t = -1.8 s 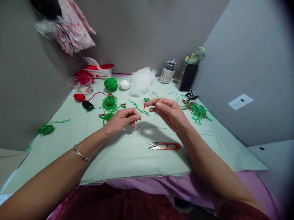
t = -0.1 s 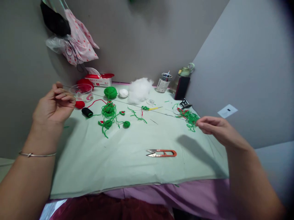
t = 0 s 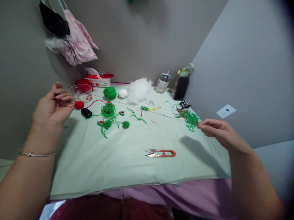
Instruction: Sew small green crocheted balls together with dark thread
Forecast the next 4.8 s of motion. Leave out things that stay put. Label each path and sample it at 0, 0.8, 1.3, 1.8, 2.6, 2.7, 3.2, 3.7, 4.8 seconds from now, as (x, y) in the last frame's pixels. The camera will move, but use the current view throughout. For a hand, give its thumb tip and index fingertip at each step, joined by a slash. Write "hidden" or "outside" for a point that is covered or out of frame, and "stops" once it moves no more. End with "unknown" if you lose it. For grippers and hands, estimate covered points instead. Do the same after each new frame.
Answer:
dark sewing thread: (133, 106) (134, 126) (117, 122) (133, 110) (139, 110) (145, 125) (135, 100) (152, 109) (152, 114)
left hand: (59, 87)/(58, 84) (69, 91)/(67, 91) (70, 92)/(67, 92) (67, 99)/(66, 94) (110, 104)/(120, 105) (130, 120)/(140, 122) (88, 90)/(87, 82) (107, 102)/(105, 100) (150, 117)/(147, 120)
right hand: (199, 124)/(199, 129) (180, 135)/(182, 139) (143, 127)/(142, 131) (186, 98)/(188, 100) (163, 107)/(162, 94) (145, 125)/(138, 102) (165, 107)/(163, 112) (165, 103)/(164, 106) (158, 106)/(154, 109)

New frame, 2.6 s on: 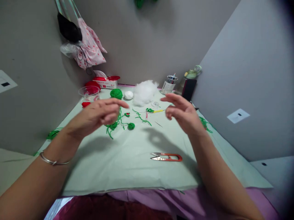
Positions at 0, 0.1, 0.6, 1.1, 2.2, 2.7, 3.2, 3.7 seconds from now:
dark sewing thread: (145, 112) (151, 128) (141, 102) (158, 111) (157, 117) (156, 116) (156, 117) (152, 119)
left hand: (118, 107)/(126, 108) (137, 122)/(146, 125) (96, 93)/(97, 85) (114, 104)/(112, 102) (156, 120)/(152, 122) (154, 118)/(151, 118) (153, 118)/(150, 119) (154, 118)/(150, 121)
right hand: (170, 110)/(169, 97) (151, 128)/(144, 105) (171, 110)/(169, 115) (171, 106)/(170, 109) (164, 109)/(160, 112) (162, 111)/(159, 110) (166, 109)/(163, 109) (152, 119)/(153, 119)

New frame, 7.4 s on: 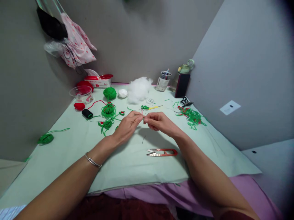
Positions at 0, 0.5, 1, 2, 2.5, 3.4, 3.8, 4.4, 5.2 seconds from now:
dark sewing thread: (143, 119) (136, 110) (142, 113) (140, 117) stops
sewing needle: hidden hidden (147, 113) (141, 117) stops
left hand: (144, 117)/(146, 123) (128, 107)/(131, 108) (137, 119)/(143, 113) (138, 122)/(143, 111) (138, 122)/(143, 113) (137, 122)/(143, 112) (137, 121)/(143, 114) (140, 120)/(142, 117) (136, 122)/(144, 113)
right hand: (144, 120)/(146, 126) (157, 119)/(156, 122) (150, 112)/(149, 111) (141, 119)/(139, 119) (141, 119)/(139, 121) (140, 119)/(141, 123) stops

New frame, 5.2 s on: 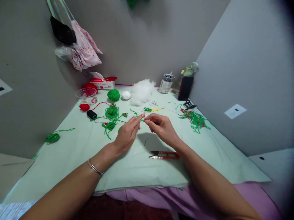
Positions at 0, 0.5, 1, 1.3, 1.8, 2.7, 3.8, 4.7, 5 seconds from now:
left hand: (139, 124)/(146, 115) (138, 126)/(146, 114) (140, 125)/(146, 113) (140, 124)/(146, 113) (140, 124)/(146, 114) (142, 122)/(146, 119) (135, 116)/(135, 118) (143, 122)/(143, 125) (141, 119)/(140, 121)

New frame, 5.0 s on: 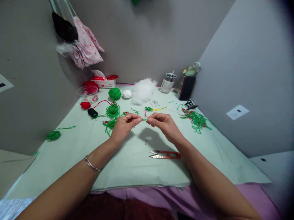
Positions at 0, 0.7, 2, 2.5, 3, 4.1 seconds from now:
right hand: (147, 120)/(149, 124) (144, 122)/(144, 123) (143, 124)/(143, 126) (143, 124)/(144, 126) (142, 124)/(144, 126) (144, 120)/(145, 120)

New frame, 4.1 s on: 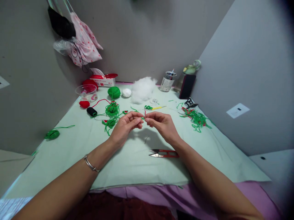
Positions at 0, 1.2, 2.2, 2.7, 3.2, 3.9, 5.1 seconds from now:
dark sewing thread: (144, 120) (142, 119) (142, 121) (142, 121) (142, 121) (142, 122) (144, 126)
sewing needle: (145, 118) (143, 119) (143, 121) (143, 121) (143, 122) (143, 122) (144, 127)
left hand: (143, 118)/(143, 116) (142, 117)/(141, 119) (142, 119)/(140, 121) (142, 119)/(141, 121) (143, 119)/(141, 121) (144, 120)/(143, 120) (145, 123)/(144, 125)
right hand: (144, 119)/(144, 119) (143, 121)/(144, 123) (142, 122)/(144, 124) (142, 122)/(144, 124) (142, 123)/(144, 125) (142, 123)/(144, 125) (145, 129)/(146, 132)

